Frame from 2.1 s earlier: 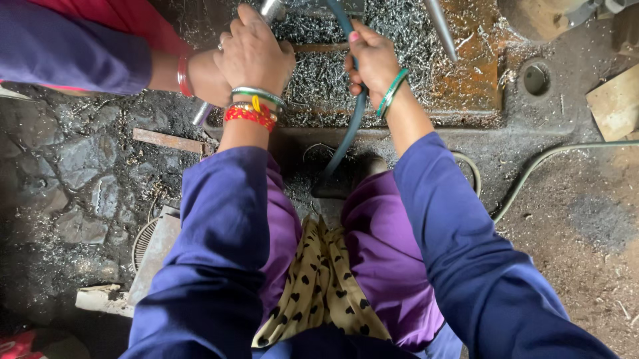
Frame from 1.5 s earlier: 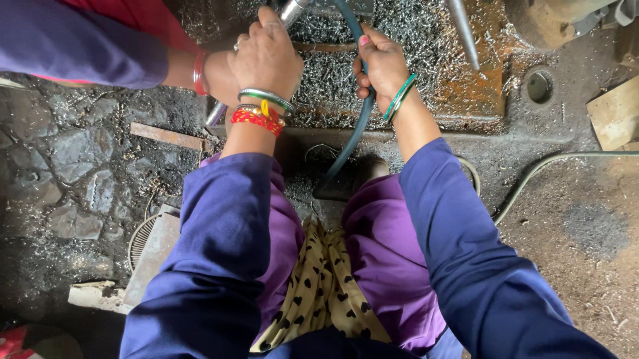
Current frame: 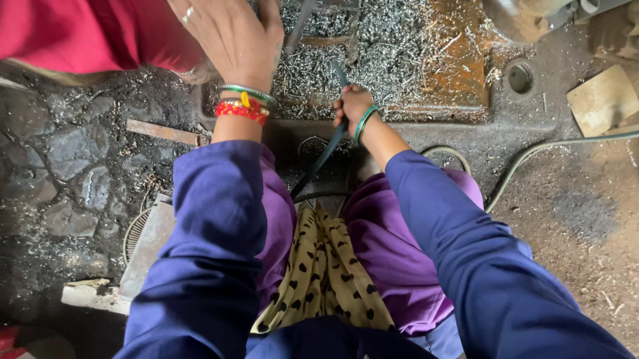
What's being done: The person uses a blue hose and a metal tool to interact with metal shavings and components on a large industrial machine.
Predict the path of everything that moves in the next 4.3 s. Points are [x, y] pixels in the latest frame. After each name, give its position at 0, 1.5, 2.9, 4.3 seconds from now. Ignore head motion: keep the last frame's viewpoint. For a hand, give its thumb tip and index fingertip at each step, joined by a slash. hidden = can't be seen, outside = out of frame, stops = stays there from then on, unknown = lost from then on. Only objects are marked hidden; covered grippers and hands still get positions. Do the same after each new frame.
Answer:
blue hose: [338, 132] [346, 91] [344, 90] [336, 164]
left hand: outside [358, 153]/[332, 112] [350, 144]/[331, 104] [285, 194]/[287, 193]
right hand: [345, 90]/[344, 91] [359, 42]/[358, 35] [368, 35]/[364, 40] [346, 134]/[375, 100]

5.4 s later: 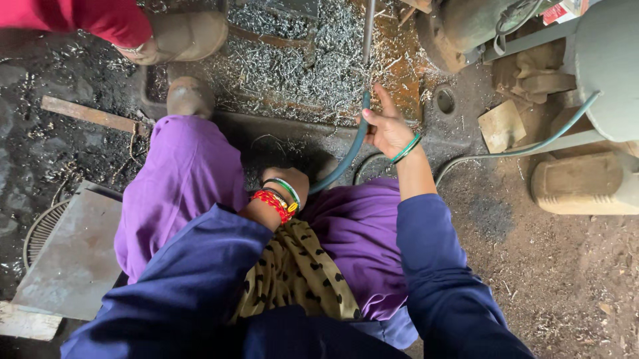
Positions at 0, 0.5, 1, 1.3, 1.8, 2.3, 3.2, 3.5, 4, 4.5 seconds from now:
blue hose: [353, 152] [360, 152] [358, 153] [362, 153] [352, 161] [355, 152] [357, 139] [351, 138] [349, 141] [350, 146]
left hand: [296, 192]/[294, 190] [301, 191]/[297, 189] [304, 192]/[300, 189] [306, 193]/[302, 188] [302, 202]/[304, 196] [295, 196]/[297, 185] [300, 165]/[296, 157] [293, 164]/[285, 157] [304, 174]/[291, 165] [305, 187]/[295, 181]
right hand: [365, 112]/[375, 88] [370, 124]/[371, 95] [368, 125]/[374, 105] [370, 124]/[378, 109] [361, 104]/[371, 99] [387, 100]/[397, 93] [397, 101]/[409, 104] [392, 101]/[409, 103] [378, 100]/[397, 99] [372, 92]/[385, 87]

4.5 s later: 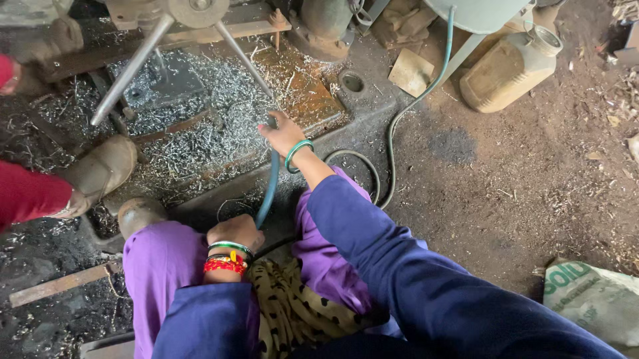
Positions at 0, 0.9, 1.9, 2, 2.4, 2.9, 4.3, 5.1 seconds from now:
blue hose: [273, 177] [261, 185] [267, 172] [267, 171] [270, 172] [274, 173] stops
left hand: [257, 234]/[248, 234] [258, 238]/[246, 238] [258, 238]/[252, 235] [259, 240]/[253, 236] [261, 238]/[257, 235] [265, 240]/[261, 238] [268, 239]/[263, 235] [266, 237]/[263, 234]
right hand: [259, 127]/[271, 114] [237, 132]/[246, 117] [238, 130]/[246, 115] [236, 129]/[245, 113] [236, 127]/[243, 111] [239, 132]/[244, 114] [241, 128]/[245, 111] [241, 126]/[246, 109]

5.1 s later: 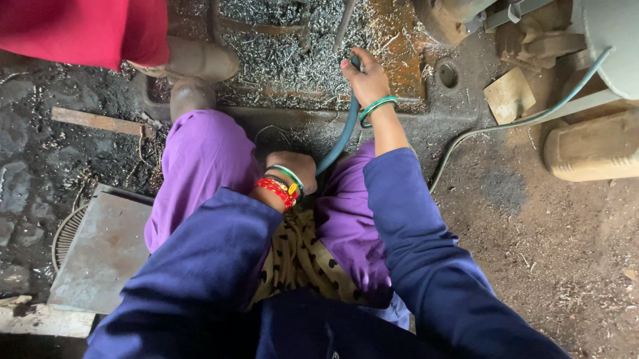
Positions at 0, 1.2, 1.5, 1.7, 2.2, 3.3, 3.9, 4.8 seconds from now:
blue hose: [349, 125] [350, 124] [350, 125] [349, 125] [350, 124] [349, 125] [345, 120] [339, 115]
left hand: [307, 184]/[303, 179] [305, 182]/[302, 176] [306, 182]/[302, 176] [306, 182]/[303, 175] [306, 183]/[303, 177] [304, 184]/[300, 178] [296, 182]/[293, 175] [291, 177]/[287, 172]
right hand: [343, 65]/[354, 52] [344, 62]/[354, 49] [345, 63]/[354, 48] [345, 63]/[354, 49] [345, 63]/[354, 49] [343, 63]/[353, 50] [340, 64]/[350, 51] [331, 64]/[341, 53]

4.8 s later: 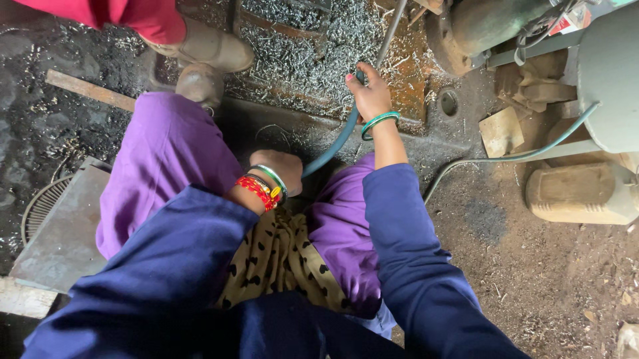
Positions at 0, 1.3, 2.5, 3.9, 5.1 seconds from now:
blue hose: [348, 128] [311, 132] [340, 48] [342, 48] [348, 49]
left hand: [292, 181]/[289, 176] [296, 169]/[278, 166] [317, 123]/[307, 116] [320, 120]/[315, 113] [323, 113]/[320, 116]
right hand: [348, 78]/[358, 68] [315, 77]/[332, 75] [340, 55]/[334, 50] [341, 63]/[338, 60] [352, 57]/[349, 48]

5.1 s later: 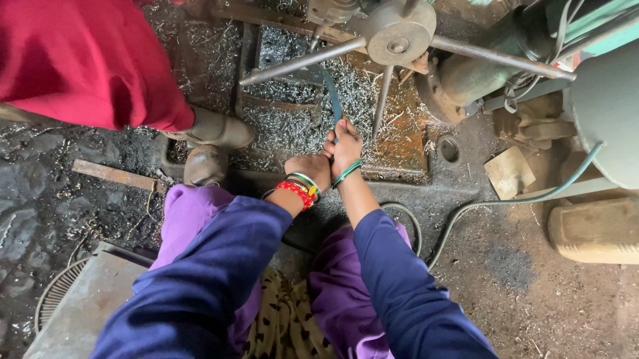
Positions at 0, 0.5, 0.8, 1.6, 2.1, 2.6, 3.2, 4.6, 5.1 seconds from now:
left hand: [320, 173]/[319, 174] [321, 170]/[319, 170] [321, 168]/[319, 170] [321, 167]/[320, 169] [320, 166]/[319, 169] [320, 165]/[319, 168] [319, 167]/[317, 167] [328, 166]/[316, 146] [275, 96]/[248, 52]

